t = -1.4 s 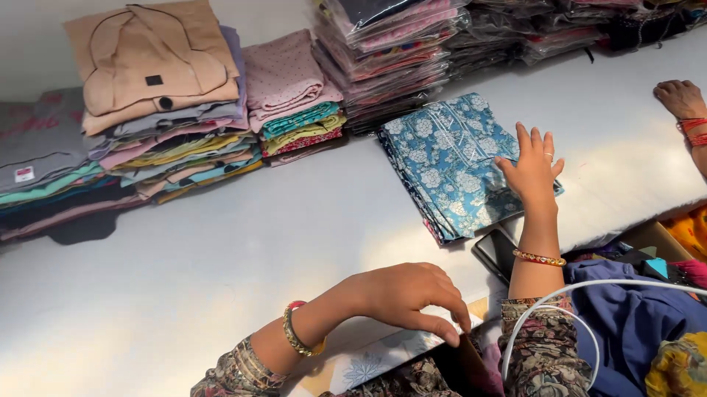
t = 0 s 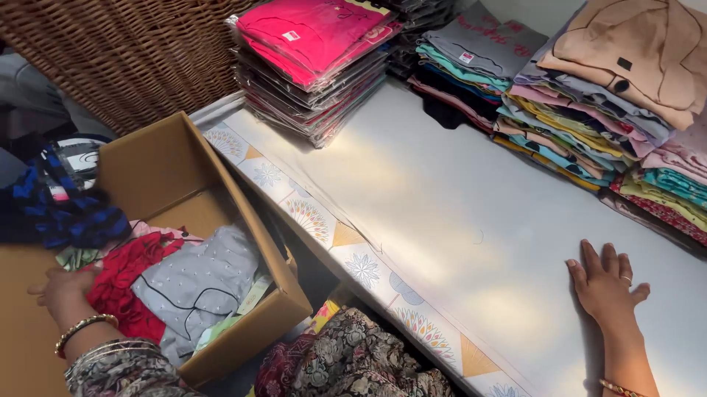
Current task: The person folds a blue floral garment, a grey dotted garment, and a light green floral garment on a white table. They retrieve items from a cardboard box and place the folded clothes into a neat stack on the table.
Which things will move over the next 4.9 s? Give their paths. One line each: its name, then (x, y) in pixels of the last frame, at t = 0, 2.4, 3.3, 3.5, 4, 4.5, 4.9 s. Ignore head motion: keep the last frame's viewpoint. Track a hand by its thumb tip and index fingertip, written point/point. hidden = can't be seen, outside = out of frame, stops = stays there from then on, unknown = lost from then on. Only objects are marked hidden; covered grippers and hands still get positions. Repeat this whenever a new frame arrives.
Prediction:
grey dotted shirt with black piping: (199, 285) (199, 285) (392, 230) (587, 175) (555, 241) (574, 251) (699, 231)
left hand: (104, 256)/(57, 255) (233, 180)/(224, 164) unknown
right hand: (571, 262)/(585, 243) (561, 280)/(567, 259) (564, 281)/(569, 259) (582, 278)/(592, 256) (694, 289)/(686, 270) outside outside

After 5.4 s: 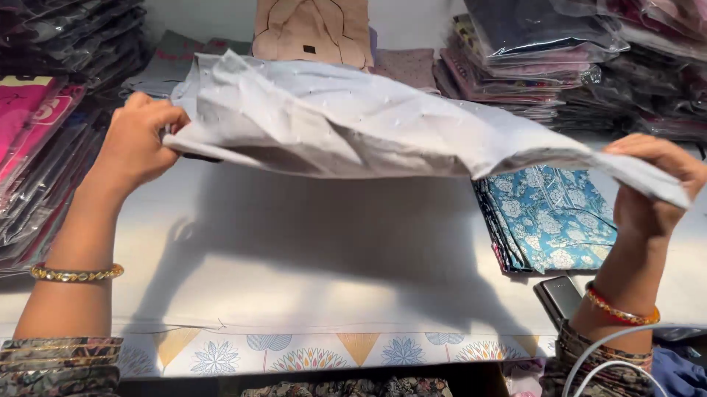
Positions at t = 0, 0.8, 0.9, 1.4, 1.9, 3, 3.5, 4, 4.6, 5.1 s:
grey dotted shirt with black piping: (376, 127) (363, 215) (367, 218) (367, 204) (353, 234) (347, 242) (350, 224) (349, 207) (349, 226) (337, 222)
left hand: (183, 143)/(181, 137) (251, 258)/(250, 249) (238, 239)/(235, 228) (223, 241)/(217, 238) (209, 311)/(211, 293) (240, 180)/(205, 163) (228, 153)/(220, 136) (218, 108)/(222, 105) (261, 170)/(245, 140) (213, 247)/(208, 224)
right hand: (621, 172)/(619, 160) (505, 286)/(495, 277) (500, 290)/(492, 280) (520, 275)/(511, 255) (508, 307)/(479, 283) (438, 135)/(441, 122) (459, 123)/(456, 106) (455, 90)/(450, 82) (450, 144)/(457, 117) (486, 251)/(482, 232)

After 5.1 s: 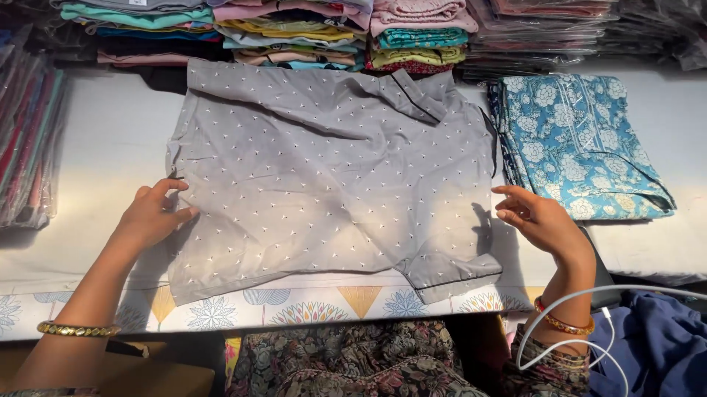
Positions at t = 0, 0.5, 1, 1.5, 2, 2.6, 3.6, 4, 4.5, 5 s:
grey dotted shirt with black piping: (331, 182) (331, 182) (349, 184) (349, 182) (347, 184) (349, 182) (335, 190) (330, 187) (337, 152) (331, 152)
left hand: (195, 215)/(186, 188) (178, 269)/(192, 259) (201, 310)/(205, 294) (183, 201)/(186, 195) (208, 152)/(190, 168) (200, 154)/(164, 139) (240, 341)/(279, 278) (186, 315)/(231, 282) (201, 159)/(196, 135) (186, 205)/(178, 167)
right hand: (496, 214)/(493, 191) (504, 271)/(488, 249) (493, 279)/(484, 265) (501, 266)/(473, 246) (485, 258)/(471, 242) (484, 261)/(469, 251) (486, 276)/(470, 267) (490, 253)/(483, 245) (488, 151)/(486, 143) (485, 197)/(489, 172)

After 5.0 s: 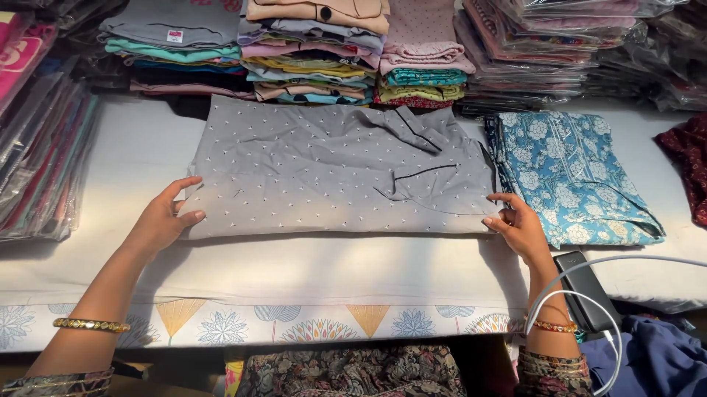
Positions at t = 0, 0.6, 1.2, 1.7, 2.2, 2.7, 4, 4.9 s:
grey dotted shirt with black piping: (342, 174) (334, 211) (345, 213) (342, 230) (341, 231) (343, 234) (354, 223) (360, 220)
left hand: (204, 217)/(199, 182) (279, 251)/(289, 219) (267, 173)/(249, 144) (195, 178)/(204, 162) (210, 170)/(203, 159) (221, 179)/(213, 176) (311, 205)/(305, 180) (174, 212)/(174, 210)
right hand: (484, 222)/(488, 199) (457, 208)/(465, 183) (457, 157)/(450, 144) (453, 246)/(443, 234) (458, 170)/(472, 155) (461, 171)/(467, 163) (401, 208)/(400, 179) (404, 209)/(402, 181)

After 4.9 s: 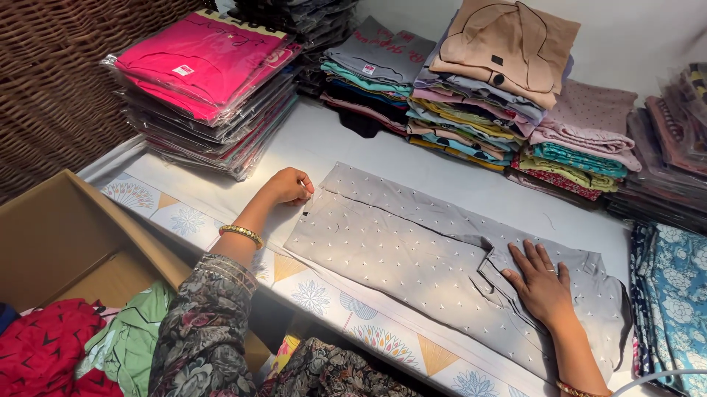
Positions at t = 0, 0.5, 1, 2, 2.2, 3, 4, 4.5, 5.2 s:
grey dotted shirt with black piping: (453, 265) (448, 264) (445, 262) (446, 259) (442, 255) (445, 258) (443, 257) (446, 261) (452, 272)
left hand: (308, 195)/(309, 193) (331, 200)/(320, 191) (320, 192)/(319, 180) (314, 199)/(319, 183) (317, 201)/(323, 185) (320, 203)/(314, 192) (319, 199)/(321, 198) (320, 198)/(320, 191) (321, 203)/(324, 189)
right hand: (504, 271)/(511, 244) (507, 270)/(514, 246) (505, 271)/(512, 246) (327, 206)/(320, 204) (330, 201)/(328, 197) (316, 237)/(316, 210) (316, 240)/(313, 213) (313, 247)/(308, 220) (325, 277)/(317, 247)

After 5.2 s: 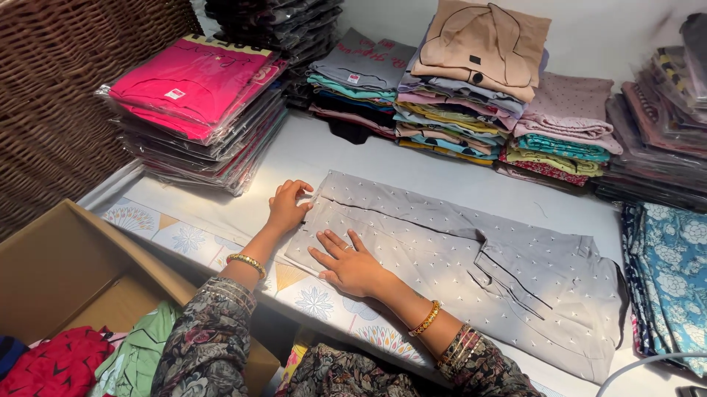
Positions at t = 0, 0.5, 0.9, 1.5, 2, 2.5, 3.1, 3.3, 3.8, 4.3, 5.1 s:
grey dotted shirt with black piping: (453, 265) (453, 265) (453, 265) (453, 265) (453, 265) (413, 251) (501, 257) (510, 264) (532, 271) (504, 281) (566, 223)
left hand: (311, 205)/(313, 191) (366, 247)/(372, 218) (445, 254)/(454, 224) (380, 224)/(378, 195) (380, 222)/(378, 196) (320, 208)/(296, 195) (462, 214)/(465, 185) (573, 244)/(543, 208) (525, 234)/(525, 231) (509, 296)/(526, 268) (547, 154)/(554, 147)
right hand: (320, 275)/(310, 248) (434, 295)/(432, 263) (493, 258)/(506, 229) (530, 216)/(535, 212) (426, 216)/(426, 203) (398, 249)/(393, 234) (528, 257)/(522, 241) (615, 285)/(591, 271) (551, 314)/(613, 288) (566, 356)/(590, 339) (658, 263)/outside

